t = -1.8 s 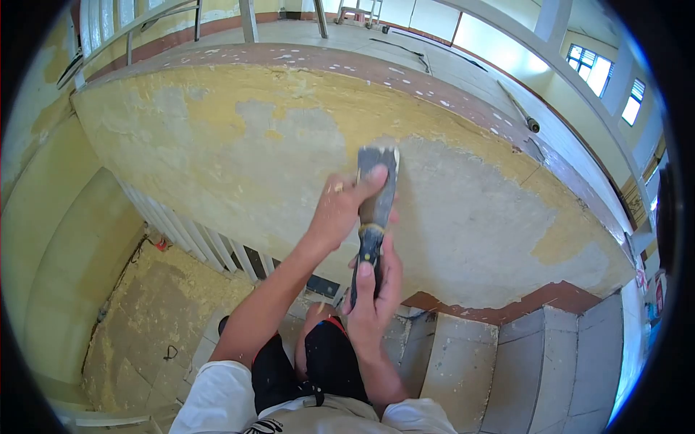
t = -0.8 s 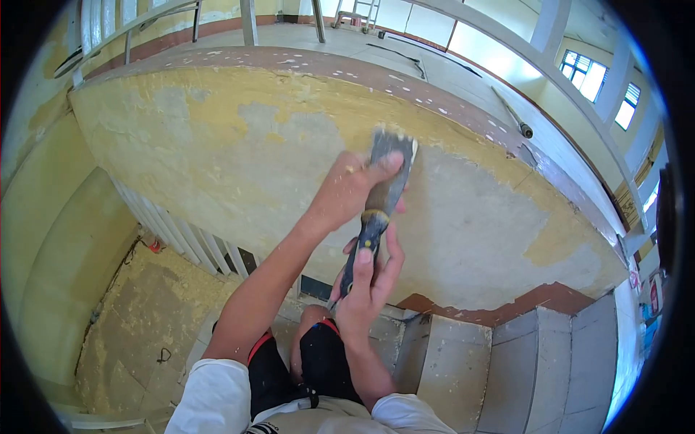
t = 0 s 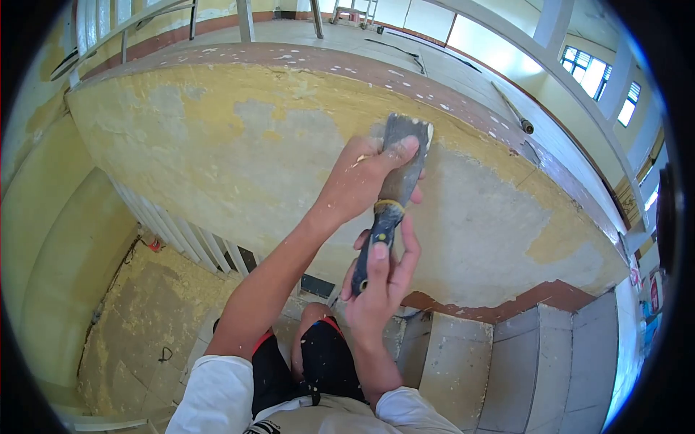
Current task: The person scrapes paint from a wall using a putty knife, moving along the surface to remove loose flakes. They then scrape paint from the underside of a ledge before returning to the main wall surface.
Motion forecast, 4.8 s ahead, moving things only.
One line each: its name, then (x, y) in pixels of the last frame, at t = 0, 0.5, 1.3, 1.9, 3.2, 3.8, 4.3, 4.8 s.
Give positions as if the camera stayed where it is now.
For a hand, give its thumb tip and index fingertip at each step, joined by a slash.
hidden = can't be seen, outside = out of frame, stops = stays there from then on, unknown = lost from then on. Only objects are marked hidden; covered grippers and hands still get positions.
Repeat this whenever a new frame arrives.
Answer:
putty knife with black and yellow handle: (390, 205) (386, 234) (426, 203) (389, 184) (380, 226) (354, 225) (350, 233) (343, 209)
left hand: (414, 147)/(412, 176) (377, 171)/(396, 197) (390, 157)/(425, 173) (350, 145)/(388, 153) (361, 185)/(376, 200) (351, 182)/(358, 197) (350, 176)/(360, 192) (344, 147)/(353, 173)
right hand: (382, 249)/(401, 220) (388, 267)/(401, 238) (447, 242)/(450, 214) (418, 226)/(419, 194) (382, 270)/(397, 236) (333, 266)/(345, 245) (332, 268)/(346, 244) (321, 251)/(334, 226)

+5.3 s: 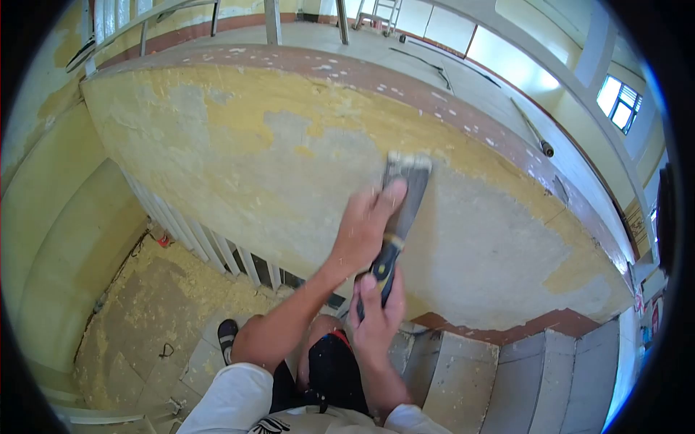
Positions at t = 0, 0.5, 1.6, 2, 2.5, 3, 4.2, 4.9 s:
putty knife with black and yellow handle: (393, 239) (451, 271) (441, 258) (429, 260) (411, 253) (387, 242) (384, 249) (364, 264)
left hand: (398, 191)/(397, 209) (433, 226)/(431, 253) (411, 207)/(418, 233) (407, 210)/(412, 237) (396, 205)/(396, 231) (390, 196)/(383, 225) (393, 182)/(386, 211) (369, 208)/(380, 233)
right hand: (367, 282)/(374, 261) (451, 304)/(470, 280) (448, 292)/(461, 264) (434, 298)/(447, 273) (411, 295)/(426, 272) (378, 288)/(396, 265) (374, 287)/(387, 263) (358, 295)/(359, 275)

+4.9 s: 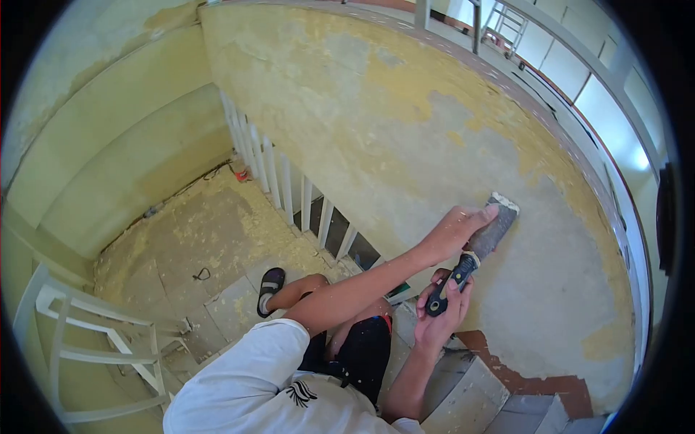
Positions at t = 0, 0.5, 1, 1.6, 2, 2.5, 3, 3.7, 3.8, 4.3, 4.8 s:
putty knife with black and yellow handle: (471, 256) (481, 239) (474, 235) (481, 236) (491, 218) (458, 205) (454, 186) (451, 181) (453, 198) (461, 203) (447, 229)
left hand: (496, 209)/(491, 234) (505, 195)/(495, 226) (506, 191)/(495, 216) (515, 184)/(502, 216) (516, 169)/(504, 203) (475, 148)/(475, 182) (473, 132)/(471, 163) (475, 131)/(469, 165) (480, 142)/(473, 175) (491, 146)/(484, 179) (457, 171)/(460, 199)
right hand: (456, 281)/(459, 266) (476, 267)/(458, 249) (470, 260)/(449, 243) (478, 258)/(454, 240) (486, 242)/(460, 228) (458, 229)/(432, 218) (456, 212)/(428, 200) (454, 206)/(425, 194) (451, 218)/(425, 205) (463, 223)/(433, 211) (446, 257)/(455, 233)

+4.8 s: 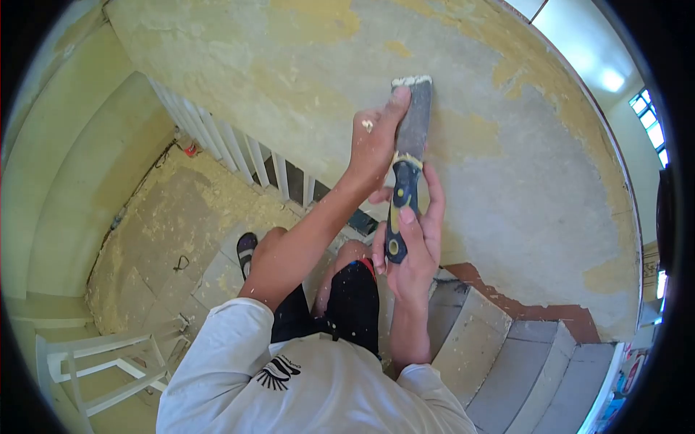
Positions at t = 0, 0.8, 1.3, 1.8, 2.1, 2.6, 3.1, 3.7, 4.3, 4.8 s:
putty knife with black and yellow handle: (407, 164) (408, 143) (405, 146) (395, 125) (389, 113) (364, 118) (362, 97) (361, 105) (352, 125) (342, 80)
left hand: (406, 87)/(418, 122) (392, 60)/(414, 95) (383, 60)/(409, 94) (371, 53)/(398, 86) (372, 42)/(393, 71) (343, 47)/(370, 65) (335, 39)/(363, 55) (335, 48)/(362, 67) (339, 61)/(359, 90) (332, 22)/(357, 50)
right hand: (412, 202)/(419, 167) (417, 183)/(420, 143) (416, 180)/(418, 142) (408, 168)/(411, 132) (400, 156)/(404, 118) (362, 145)/(371, 115) (368, 131)/(372, 102) (367, 135)/(371, 108) (349, 150)/(356, 123) (350, 116)/(358, 87)

